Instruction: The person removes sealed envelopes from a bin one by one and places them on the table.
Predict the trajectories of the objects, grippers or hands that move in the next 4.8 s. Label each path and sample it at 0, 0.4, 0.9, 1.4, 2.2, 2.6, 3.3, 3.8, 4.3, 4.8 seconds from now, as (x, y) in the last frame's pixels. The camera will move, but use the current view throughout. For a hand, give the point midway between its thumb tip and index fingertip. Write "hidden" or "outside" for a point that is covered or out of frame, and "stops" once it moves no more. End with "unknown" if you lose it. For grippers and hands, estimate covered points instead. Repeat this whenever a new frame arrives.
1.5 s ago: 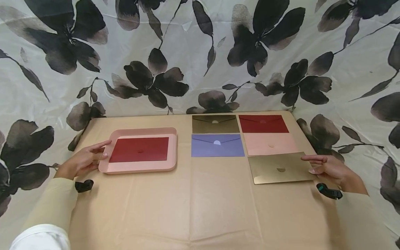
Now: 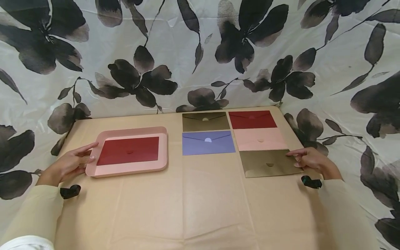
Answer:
right hand: (291, 160) (291, 160) (291, 161) (279, 152) (253, 147) (244, 146) (233, 147) (222, 148) (208, 148) (197, 148)

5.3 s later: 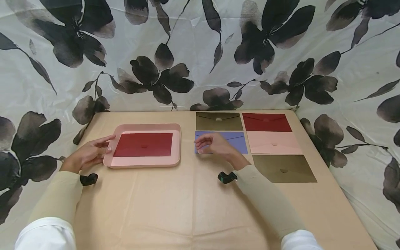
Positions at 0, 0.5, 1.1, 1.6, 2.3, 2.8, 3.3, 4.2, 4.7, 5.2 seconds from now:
dark red envelope: (144, 145) (144, 145) (144, 145) (143, 145) (142, 141) (142, 143) (148, 141) (163, 145) (170, 149) (178, 151)
right hand: (195, 148) (182, 146) (165, 136) (165, 132) (161, 136) (160, 136) (168, 135) (186, 138) (194, 141) (202, 145)

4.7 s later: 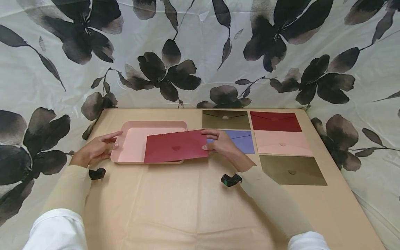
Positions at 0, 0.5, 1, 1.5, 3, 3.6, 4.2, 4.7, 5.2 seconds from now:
dark red envelope: (176, 147) (184, 149) (190, 153) (197, 156) (210, 162) (216, 163) (221, 164) (225, 165) (228, 166)
right hand: (200, 140) (208, 144) (215, 147) (221, 150) (235, 156) (241, 158) (246, 160) (250, 162) (253, 164)

